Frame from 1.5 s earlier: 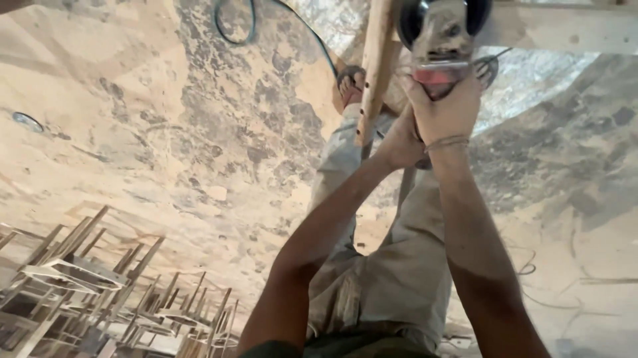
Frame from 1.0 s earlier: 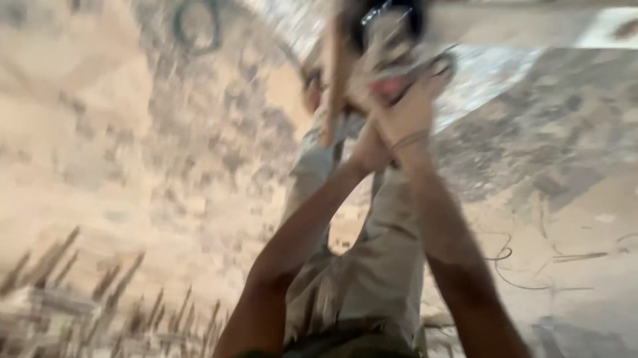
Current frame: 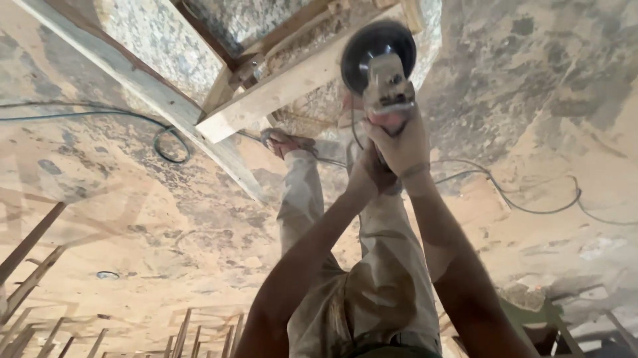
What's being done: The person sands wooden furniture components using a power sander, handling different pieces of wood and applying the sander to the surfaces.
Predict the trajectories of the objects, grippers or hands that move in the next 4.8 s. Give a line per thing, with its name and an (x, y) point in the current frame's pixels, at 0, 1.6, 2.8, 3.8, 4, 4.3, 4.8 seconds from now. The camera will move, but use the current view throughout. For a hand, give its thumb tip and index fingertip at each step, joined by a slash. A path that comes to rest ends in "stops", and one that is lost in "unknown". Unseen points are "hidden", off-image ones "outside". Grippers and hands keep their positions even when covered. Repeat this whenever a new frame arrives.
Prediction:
red and black power sander: (389, 102) (310, 96) (516, 164) (295, 127) (304, 112) (293, 117) (286, 146)
wooden chair frame: (264, 70) (264, 70) (274, 45) (355, 32) (355, 36) (352, 38) (350, 41)
left hand: (402, 151)/(384, 121) (359, 157)/(336, 120) outside (227, 196)/(224, 175) (227, 195)/(218, 175) (224, 192)/(209, 171) (232, 192)/(216, 173)
right hand: (363, 120)/(390, 85) (287, 126)/(307, 93) (501, 170)/(507, 149) (284, 154)/(306, 89) (290, 141)/(316, 77) (284, 145)/(306, 81) (284, 167)/(297, 110)

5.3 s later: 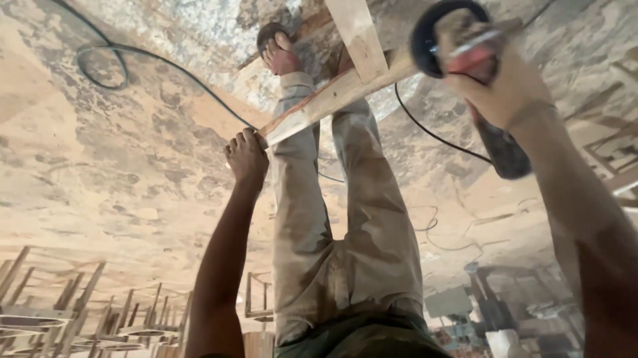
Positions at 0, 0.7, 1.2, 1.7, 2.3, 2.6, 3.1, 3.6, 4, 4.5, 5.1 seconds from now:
red and black power sander: (477, 62) (571, 70) (331, 111) (226, 171) (349, 140) (276, 150) (339, 159) (305, 150) (284, 200) (477, 133) (407, 141)
wooden chair frame: (364, 55) (360, 52) (343, 53) (313, 90) (358, 82) (327, 93) (329, 95) (358, 95) (320, 85) (361, 100) (386, 95)
left hand: (258, 141)/(251, 133) (251, 146)/(237, 131) (202, 180)/(226, 158) (221, 169)/(242, 148) (228, 162)/(252, 147) (219, 168)/(239, 154) (219, 171)/(242, 156) (228, 156)/(259, 146) (196, 170)/(203, 162) (297, 146)/(281, 129) (288, 153)/(281, 139)
right hand: (454, 85)/(482, 52) (531, 77)/(572, 40) (327, 133)/(342, 101) (222, 193)/(237, 154) (327, 141)/(339, 119) (268, 168)/(286, 135) (329, 169)/(339, 146) (290, 169)/(311, 141) (279, 219)/(299, 175) (470, 119)/(487, 110) unknown

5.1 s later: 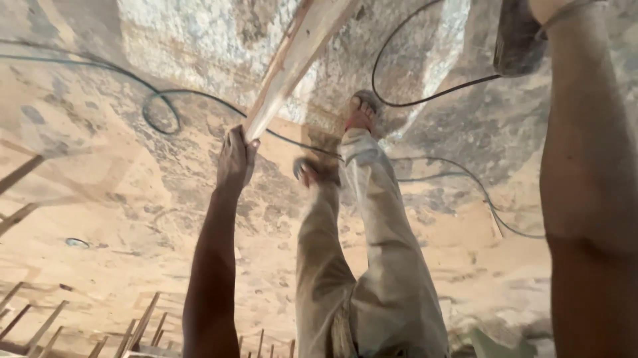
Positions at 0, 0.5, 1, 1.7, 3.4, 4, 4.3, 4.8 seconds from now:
red and black power sander: (362, 75) (299, 108) (322, 59) (576, 190) (608, 152) (629, 137) outside outside
wooden chair frame: (314, 25) (293, 21) (293, 21) outside outside outside outside outside
left hand: (256, 144)/(244, 129) (164, 154)/(194, 138) (149, 216)/(168, 207) (316, 28)/(293, 12) outside (339, 72)/(335, 45) (381, 129)/(369, 87) outside

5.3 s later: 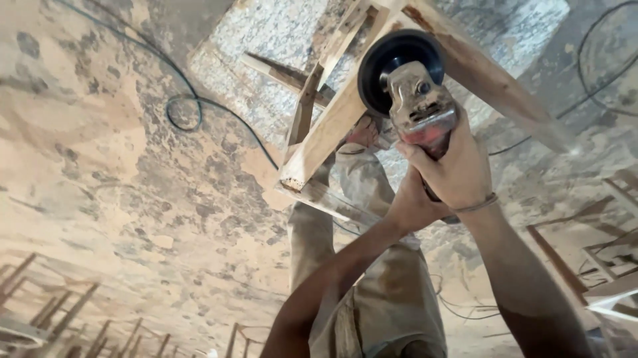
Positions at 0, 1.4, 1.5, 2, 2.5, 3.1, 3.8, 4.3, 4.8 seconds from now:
red and black power sander: (424, 121) (425, 140) (407, 139) (343, 195) (350, 200) (355, 184) (341, 194) (276, 254) (335, 273)
left hand: (462, 206)/(432, 146) (456, 216)/(439, 168) (449, 205)/(428, 159) (403, 227)/(387, 199) (410, 238)/(391, 204) (401, 230)/(386, 202) (382, 244)/(364, 212) (316, 311)/(293, 284) (366, 337)/(337, 302)
right hand: (400, 145)/(445, 95) (399, 169)/(434, 123) (383, 166)/(417, 119) (324, 225)/(336, 173) (331, 228)/(335, 186) (340, 215)/(359, 169) (323, 221)/(349, 181) (258, 278)/(269, 253) (321, 291)/(329, 270)

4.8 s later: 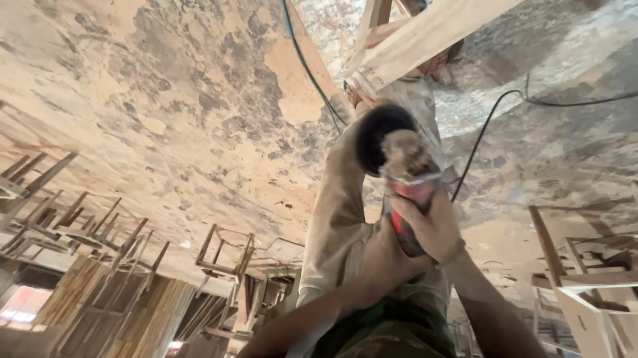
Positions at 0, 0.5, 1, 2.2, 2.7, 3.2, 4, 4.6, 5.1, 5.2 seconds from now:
red and black power sander: (411, 181) (474, 134) (496, 191) (527, 206) (539, 245) (534, 270) (495, 209) (484, 227) (475, 232) (486, 247)
wooden chair frame: (424, 40) (424, 40) (424, 40) (424, 40) (424, 40) (452, 81) (533, 130) stops
left hand: (436, 259)/(397, 216) (482, 217)/(443, 184) (493, 267)/(462, 228) (502, 269)/(473, 228) (513, 299)/(493, 262) (596, 58)/(610, 10) (477, 283)/(462, 238) (458, 295)/(444, 248) (441, 297)/(443, 260) (447, 301)/(447, 265)
right hand: (396, 197)/(407, 175) (466, 143)/(464, 130) (491, 197)/(488, 186) (524, 211)/(517, 197) (538, 247)/(531, 237) (519, 274)/(537, 262) (492, 223)/(511, 209) (485, 239)/(494, 228) (475, 244)/(488, 237) (488, 253)/(500, 248)

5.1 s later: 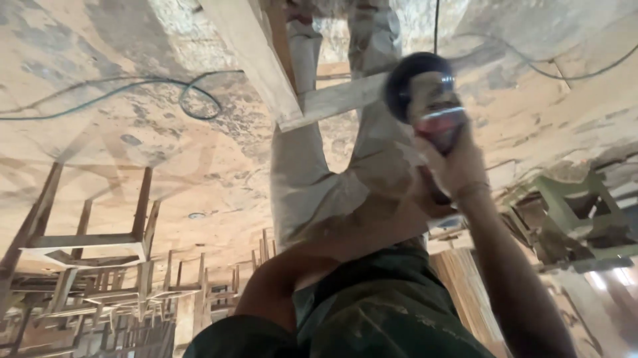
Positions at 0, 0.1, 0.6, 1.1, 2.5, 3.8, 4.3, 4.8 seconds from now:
red and black power sander: (439, 119) (482, 116) (390, 133) (524, 116) (440, 131) outside outside outside
left hand: (465, 214)/(448, 169) (490, 210)/(470, 167) (425, 192)/(423, 173) (532, 201)/(505, 165) (422, 207)/(404, 161) outside outside unknown
right hand: (421, 144)/(457, 111) (461, 133)/(495, 103) (390, 152)/(435, 101) (502, 134)/(535, 102) (404, 157)/(412, 136) unknown

